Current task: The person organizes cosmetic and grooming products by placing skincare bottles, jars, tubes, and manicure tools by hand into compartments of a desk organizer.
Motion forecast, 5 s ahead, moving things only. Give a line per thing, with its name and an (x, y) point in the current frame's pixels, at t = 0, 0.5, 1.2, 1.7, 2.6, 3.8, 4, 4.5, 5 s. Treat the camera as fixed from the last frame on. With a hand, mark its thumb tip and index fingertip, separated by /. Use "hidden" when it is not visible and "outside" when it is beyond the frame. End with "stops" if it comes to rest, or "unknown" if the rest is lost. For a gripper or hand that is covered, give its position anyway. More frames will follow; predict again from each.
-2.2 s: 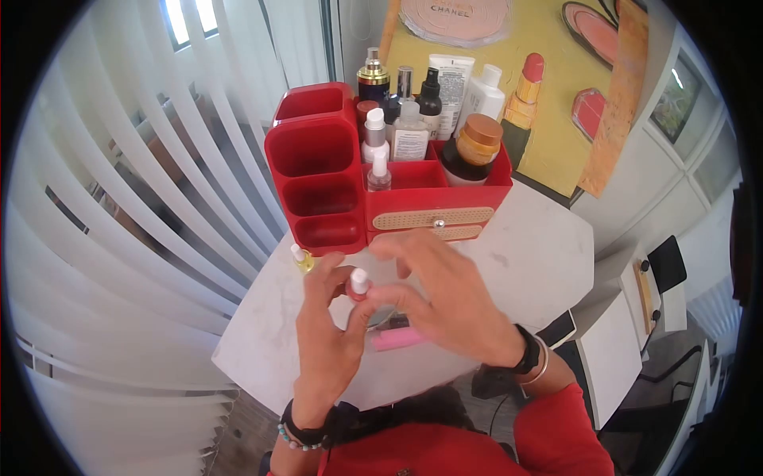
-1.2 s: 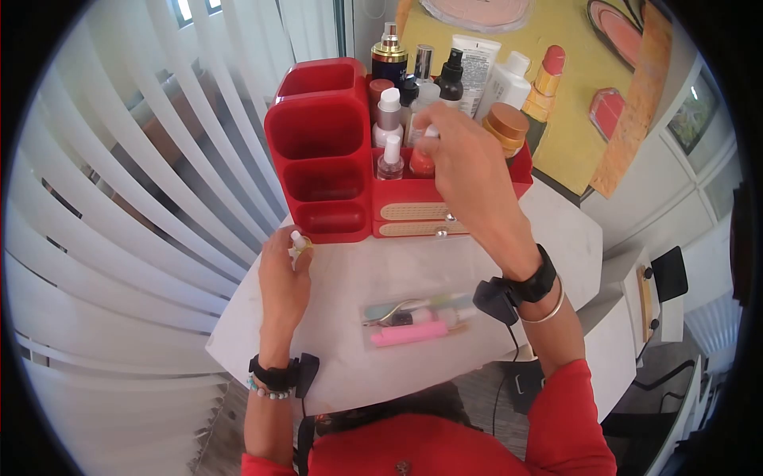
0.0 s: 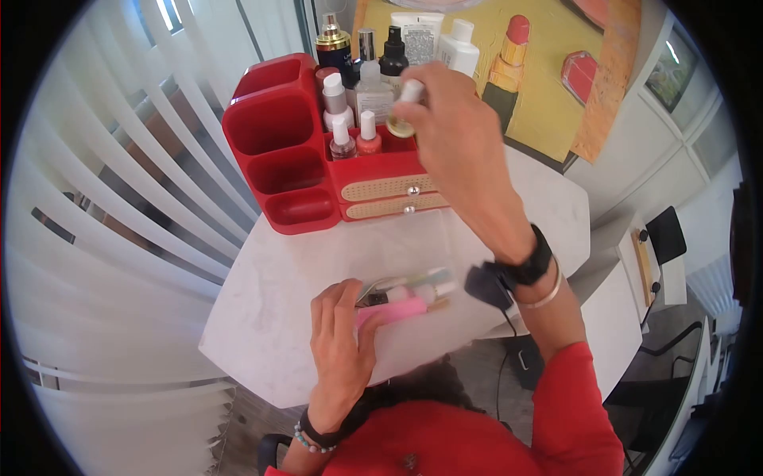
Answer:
yellow nail polish bottle with white cap: (404, 114) (394, 135) stops
pink nail buffer: (390, 313) (390, 313) (388, 318) (390, 320) (329, 133) (270, 89) stops
clear-handled white manicure tool: (436, 289) (436, 289) (436, 289) (436, 289) (436, 289) hidden hidden hidden (417, 285)
metal cuticle nipper: (376, 288) (376, 288) (376, 288) (376, 288) (376, 288) (376, 288) (376, 288) (386, 317) (390, 329)
left hand: (373, 316)/(361, 283) (371, 326)/(368, 304) (374, 330)/(362, 299) (377, 330)/(369, 307) (374, 323)/(361, 294) (380, 334)/(367, 317) (380, 336)/(368, 318) (381, 337)/(368, 308) (389, 345)/(378, 328)
right hand: (412, 108)/(415, 87) (408, 115)/(400, 97) (406, 325)/(405, 311) (403, 323)/(406, 309) (358, 140)/(346, 114) (415, 332)/(411, 288) stops

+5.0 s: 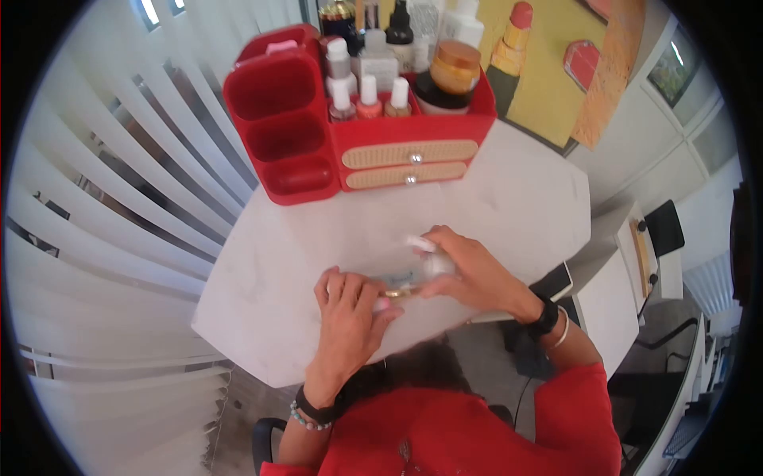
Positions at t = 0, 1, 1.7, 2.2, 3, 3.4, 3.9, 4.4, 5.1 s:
clear-handled white manicure tool: (423, 246) (272, 16) (307, 25) stops
gray-blue nail file: (397, 280) (397, 280) (397, 280) (379, 280) (254, 44) (245, 92) (253, 106) stops
metal cuticle nipper: (396, 292) (406, 286) (370, 280) (319, 283) (260, 271) (261, 269) (317, 231) (296, 100) hidden
left hand: (393, 311)/(383, 291) (398, 296)/(390, 281) (364, 286)/(363, 276) (296, 278)/(316, 273) (234, 266)/(239, 260) (237, 264)/(241, 259) (284, 239)/(270, 217) (331, 302)/(314, 273) (363, 311)/(357, 285)
right hand: (418, 296)/(416, 250) (298, 17)/(298, 13) (382, 151)/(363, 136) (405, 285)/(397, 274) (255, 43)/(267, 24) (254, 89)/(264, 73) (293, 207)/(296, 203) (289, 75)/(276, 57) (406, 254)/(391, 234)

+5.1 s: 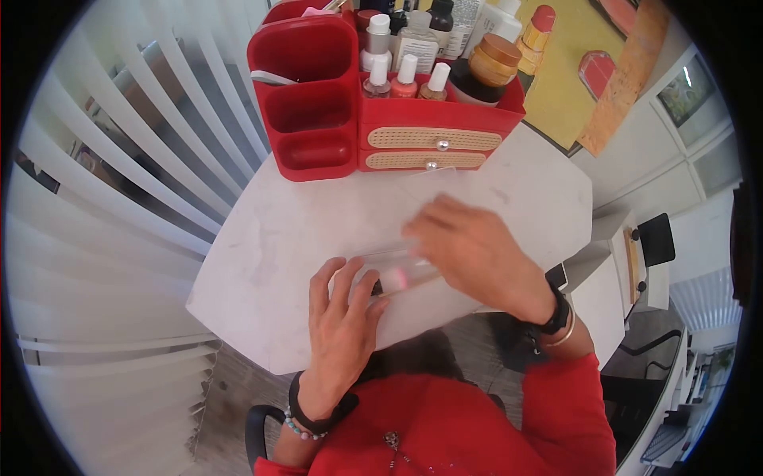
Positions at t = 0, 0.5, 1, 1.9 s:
pink-bristled brush with black base: (389, 282) (400, 291) (371, 274) (323, 289)
left hand: (376, 301)/(374, 275) (396, 299)/(394, 273) (387, 281)/(379, 263) (334, 287)/(325, 279)
right hand: (428, 247)/(416, 226) (451, 265)/(442, 255) (446, 261)/(435, 248) (426, 207)/(427, 196)

